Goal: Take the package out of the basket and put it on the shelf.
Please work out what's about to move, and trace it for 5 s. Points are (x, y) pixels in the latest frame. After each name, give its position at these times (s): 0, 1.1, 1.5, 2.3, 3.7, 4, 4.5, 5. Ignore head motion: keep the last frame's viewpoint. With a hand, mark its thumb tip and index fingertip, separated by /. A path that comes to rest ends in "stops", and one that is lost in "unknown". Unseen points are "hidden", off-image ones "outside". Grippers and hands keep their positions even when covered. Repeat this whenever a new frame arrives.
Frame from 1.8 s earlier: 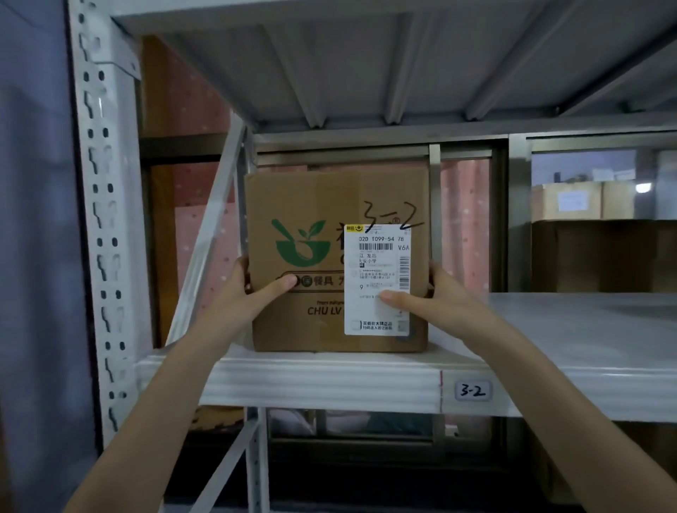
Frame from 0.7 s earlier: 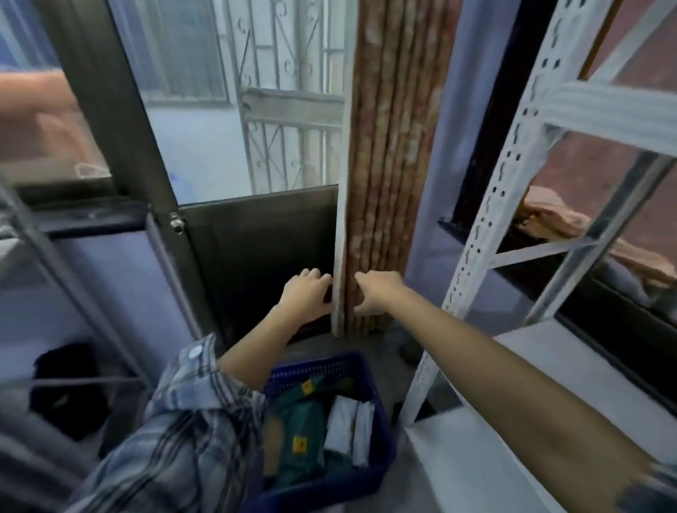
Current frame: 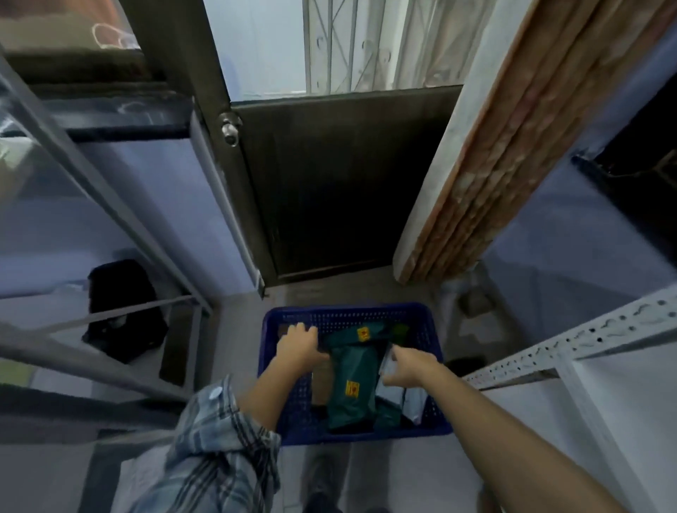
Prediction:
green package marked 3-2: (353, 387) (353, 381) (351, 381) (335, 384) (413, 312) (450, 312) (639, 390) hidden
left hand: (329, 353)/(312, 335) (342, 403)/(323, 392) (349, 404)/(335, 399) (321, 383)/(324, 382) (409, 315)/(414, 308) (455, 312)/(459, 310) (617, 394)/(630, 370) unknown
right hand: (379, 376)/(392, 353) (369, 404)/(382, 402) (356, 405)/(356, 409) (344, 404)/(345, 401) (448, 311)/(432, 313) (483, 306)/(456, 300) (672, 434)/outside unknown

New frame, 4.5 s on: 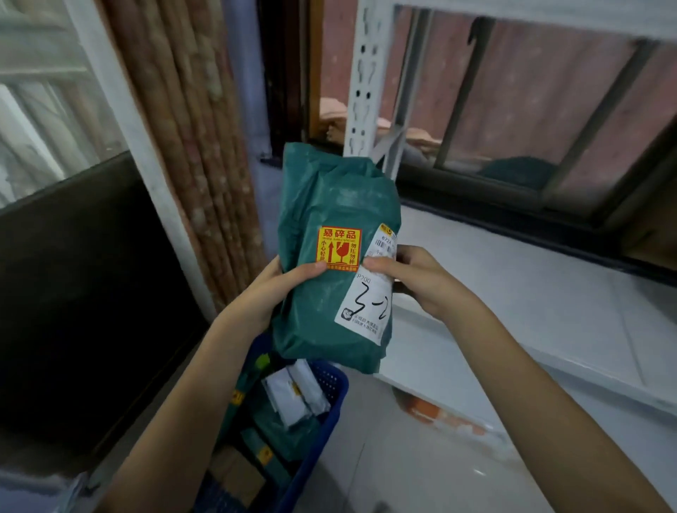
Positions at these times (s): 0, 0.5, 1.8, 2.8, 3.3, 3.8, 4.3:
green package marked 3-2: (336, 257) outside outside outside outside outside outside
left hand: (328, 266)/(328, 251) outside/(627, 100) outside outside outside outside outside
right hand: (360, 263)/(361, 258) outside outside outside outside outside outside

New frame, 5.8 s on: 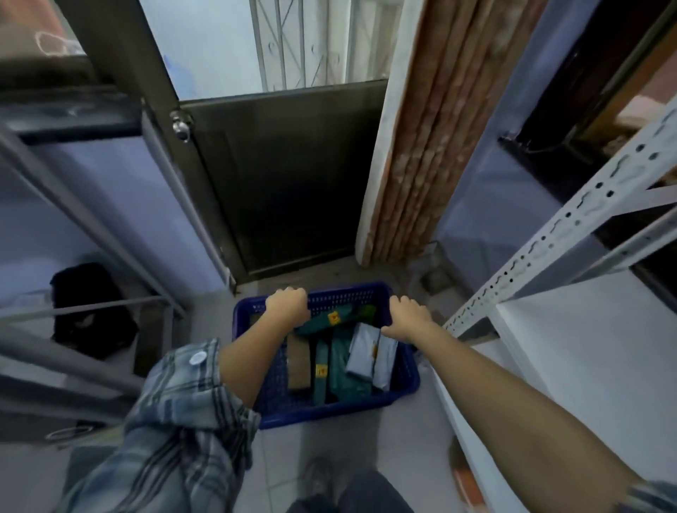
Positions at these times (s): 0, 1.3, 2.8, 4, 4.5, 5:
green package marked 2-4: (326, 319) (323, 313) (320, 333) (369, 301) (454, 314) outside
left hand: (307, 310)/(300, 301) (308, 383)/(300, 377) (317, 330)/(316, 331) (344, 300)/(337, 295) (414, 271)/(416, 273) outside
right hand: (381, 324)/(394, 300) (350, 335)/(342, 314) (340, 327)/(350, 328) (440, 310)/(464, 313) (517, 361)/(533, 357) unknown

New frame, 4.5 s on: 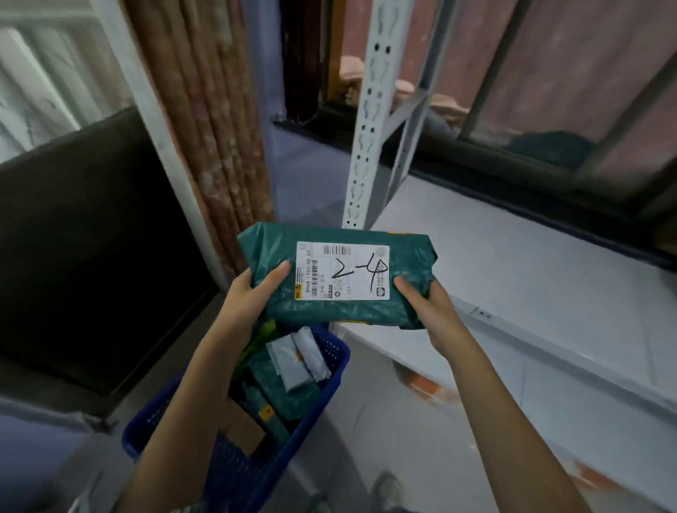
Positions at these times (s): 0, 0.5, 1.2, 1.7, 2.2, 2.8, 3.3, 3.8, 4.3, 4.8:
green package marked 2-4: (338, 274) outside outside hidden hidden hidden hidden hidden hidden hidden
left hand: (288, 263)/(290, 264) (639, 280)/(626, 277) outside unknown
right hand: (396, 274)/(401, 265) outside unknown

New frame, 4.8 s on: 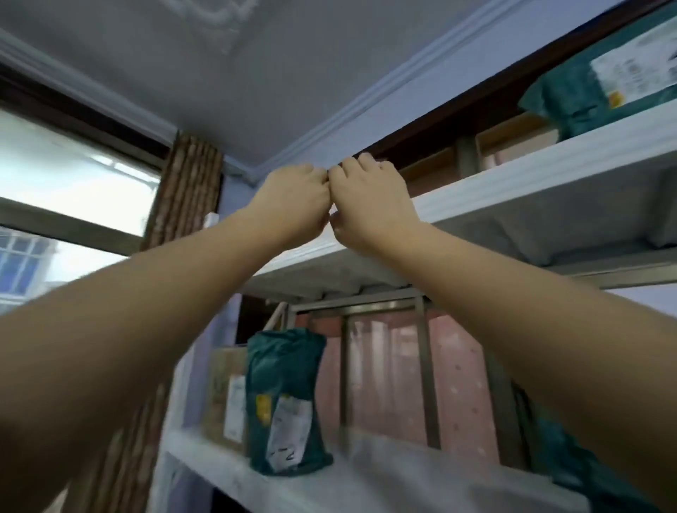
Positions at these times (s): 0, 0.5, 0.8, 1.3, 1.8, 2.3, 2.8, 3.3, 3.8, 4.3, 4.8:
left hand: (322, 200)/(322, 190) (47, 454)/(40, 443) outside outside outside outside outside outside outside outside outside
right hand: (334, 206)/(335, 178) (114, 441)/(126, 413) outside outside outside outside outside outside outside outside outside

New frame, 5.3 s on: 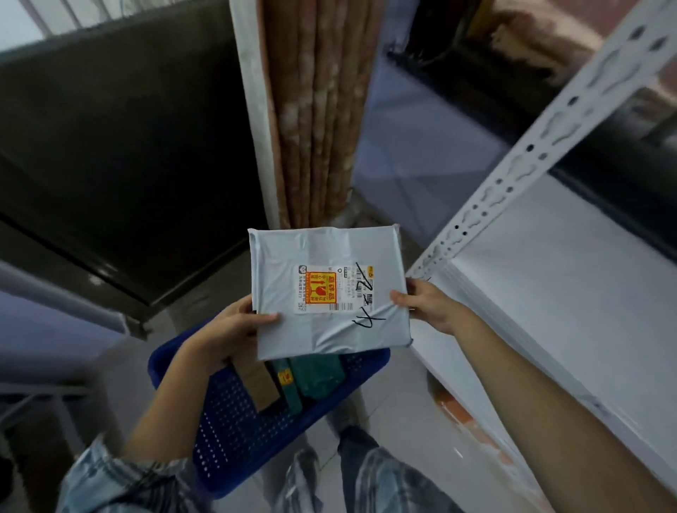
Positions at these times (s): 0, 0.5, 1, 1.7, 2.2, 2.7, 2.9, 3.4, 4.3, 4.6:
white package with fragile sticker: (330, 290) (441, 317) (667, 384) outside outside outside stops
left hand: (285, 323)/(285, 302) (375, 333)/(381, 293) (584, 362)/(585, 325) (641, 302)/(653, 266) (600, 284)/(605, 262) (585, 291)/(591, 269) (579, 291)/(584, 271) (563, 294)/(564, 268) (415, 354)/(405, 332) (333, 443)/(314, 424)
right hand: (387, 294)/(383, 285) (515, 364)/(509, 342) outside outside outside outside outside outside (494, 359)/(495, 328) (440, 388)/(438, 351)

